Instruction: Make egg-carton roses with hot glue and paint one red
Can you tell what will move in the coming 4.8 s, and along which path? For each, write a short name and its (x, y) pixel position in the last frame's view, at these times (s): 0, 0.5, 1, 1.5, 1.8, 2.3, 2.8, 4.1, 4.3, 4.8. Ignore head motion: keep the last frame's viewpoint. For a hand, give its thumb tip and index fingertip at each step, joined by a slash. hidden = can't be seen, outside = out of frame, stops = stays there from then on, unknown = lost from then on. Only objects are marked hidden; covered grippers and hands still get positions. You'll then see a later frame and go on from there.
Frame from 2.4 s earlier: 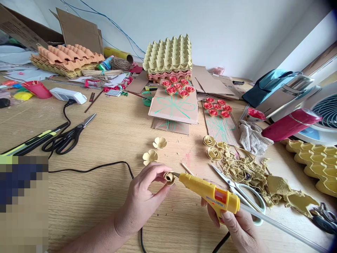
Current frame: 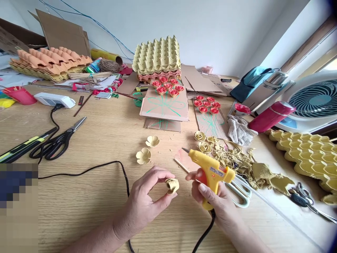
yellow hot glue gun: (211, 171) (200, 177) (199, 177) (197, 179) (197, 178) (197, 177) (197, 178) stops
rolled yellow egg-carton rosebud: (172, 186) (179, 197) (179, 200) (179, 203) (179, 204) (180, 201) (180, 202) (179, 206) stops
left hand: (170, 187)/(175, 182) (177, 197)/(181, 196) (177, 198)/(182, 198) (178, 201)/(180, 205) (180, 202)/(182, 207) (180, 201)/(182, 200) (180, 201)/(183, 202) (177, 204)/(181, 205) (179, 204)/(184, 203) (178, 205)/(184, 206)
right hand: (199, 185)/(194, 180) (188, 197)/(185, 187) (188, 199)/(185, 187) (188, 202)/(184, 189) (190, 202)/(183, 189) (191, 201)/(184, 188) (190, 203)/(183, 189) (188, 207)/(184, 191) stops

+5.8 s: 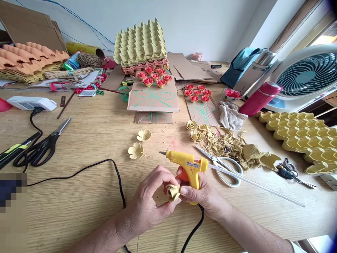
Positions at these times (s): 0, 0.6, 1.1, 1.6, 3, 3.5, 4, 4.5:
left hand: (175, 193)/(178, 191) (174, 193)/(176, 194) (174, 194)/(177, 191) (171, 193)/(177, 192) (174, 194)/(179, 186) (172, 189)/(180, 184) (174, 193)/(179, 187) (173, 194)/(174, 196)

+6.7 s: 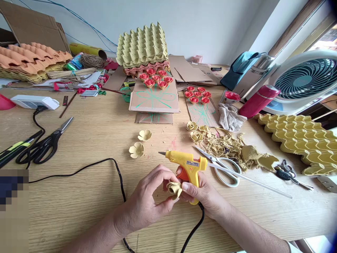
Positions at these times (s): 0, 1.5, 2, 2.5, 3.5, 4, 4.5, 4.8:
yellow hot glue gun: (190, 166) (198, 167) hidden hidden (187, 179) (184, 178) stops
rolled yellow egg-carton rosebud: (174, 190) (155, 162) stops
left hand: (172, 194)/(177, 189) (162, 167)/(158, 158) (155, 165)/(157, 152) (154, 165)/(158, 153) (155, 165)/(156, 155) (156, 165)/(157, 157) (156, 165)/(156, 160) (156, 165)/(156, 161)
right hand: (182, 185)/(176, 177) (201, 175)/(183, 174) unknown

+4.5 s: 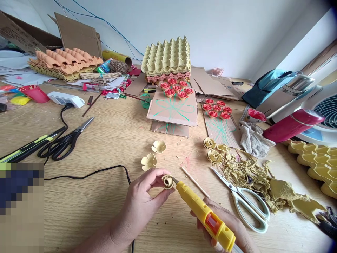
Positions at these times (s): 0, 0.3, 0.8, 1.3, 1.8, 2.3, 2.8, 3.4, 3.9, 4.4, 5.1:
yellow hot glue gun: (205, 216) (206, 216) (200, 216) (213, 204) (232, 192) (229, 189) (218, 194) (216, 194) (216, 195) (216, 195) (218, 189)
rolled yellow egg-carton rosebud: (168, 182) (168, 181) (170, 186) (170, 185) (183, 200) (189, 212) (189, 210) (188, 213) (188, 216) (188, 218) (189, 221)
left hand: (170, 186)/(171, 180) (170, 185)/(171, 180) (163, 184)/(174, 181) (171, 187)/(173, 184) (186, 210)/(181, 197) (190, 219)/(189, 210) (189, 215)/(189, 207) (191, 215)/(191, 213) (190, 215)/(192, 218) (187, 216)/(193, 221) (187, 217)/(193, 220)
right hand: outside/(202, 241) (215, 252)/(200, 239) outside/(193, 237) (221, 225)/(192, 209) (216, 208)/(208, 194) (209, 200)/(210, 188) (198, 219)/(196, 197) (196, 223)/(194, 199) (196, 225)/(195, 201) (196, 225)/(196, 207) (203, 215)/(199, 196)

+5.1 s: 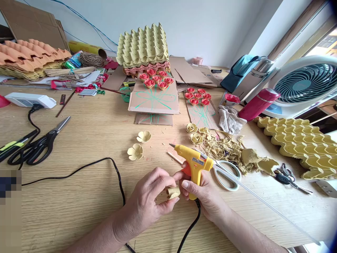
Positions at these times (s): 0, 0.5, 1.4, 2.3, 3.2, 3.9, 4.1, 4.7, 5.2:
yellow hot glue gun: (195, 162) (204, 160) (206, 160) (191, 168) (192, 169) (193, 168) (193, 168) (193, 169) (199, 163)
rolled yellow egg-carton rosebud: (173, 192) (171, 191) (167, 184) (169, 188) (170, 189) (171, 186) (171, 187) stops
left hand: (172, 190)/(176, 190) (170, 190)/(173, 189) (164, 182)/(168, 185) (170, 185)/(174, 188) (169, 186)/(174, 187) (168, 186)/(174, 183) (170, 186)/(175, 186) (169, 187)/(173, 186) (167, 189)/(175, 188)
right hand: (182, 182)/(181, 171) (187, 177)/(187, 169) (191, 172)/(190, 167) (175, 189)/(177, 179) (175, 190)/(176, 179) (176, 190)/(178, 181) (176, 190)/(177, 182) (176, 190)/(176, 181) (182, 181)/(183, 171)

